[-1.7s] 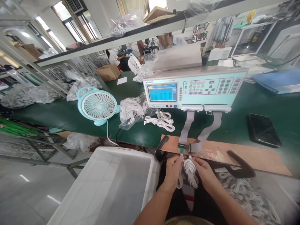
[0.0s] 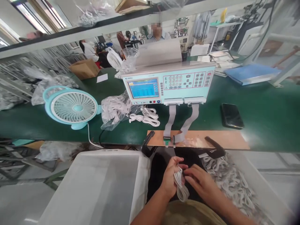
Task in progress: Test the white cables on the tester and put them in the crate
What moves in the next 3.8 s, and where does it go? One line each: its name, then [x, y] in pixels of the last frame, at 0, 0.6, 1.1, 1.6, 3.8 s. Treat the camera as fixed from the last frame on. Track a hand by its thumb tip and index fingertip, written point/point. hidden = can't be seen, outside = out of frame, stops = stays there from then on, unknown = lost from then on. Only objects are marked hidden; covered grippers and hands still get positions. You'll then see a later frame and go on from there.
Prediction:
coiled white cable: [180, 184] [175, 167] [175, 160] [176, 161] [173, 159]
left hand: [179, 169]/[180, 161] [172, 158]/[173, 159] [169, 157]/[172, 154] [168, 151]/[169, 159] [126, 160]/[124, 151]
right hand: [190, 175]/[188, 178] [176, 160]/[175, 164] [174, 151]/[173, 155] [173, 149]/[173, 152] [173, 149]/[172, 152]

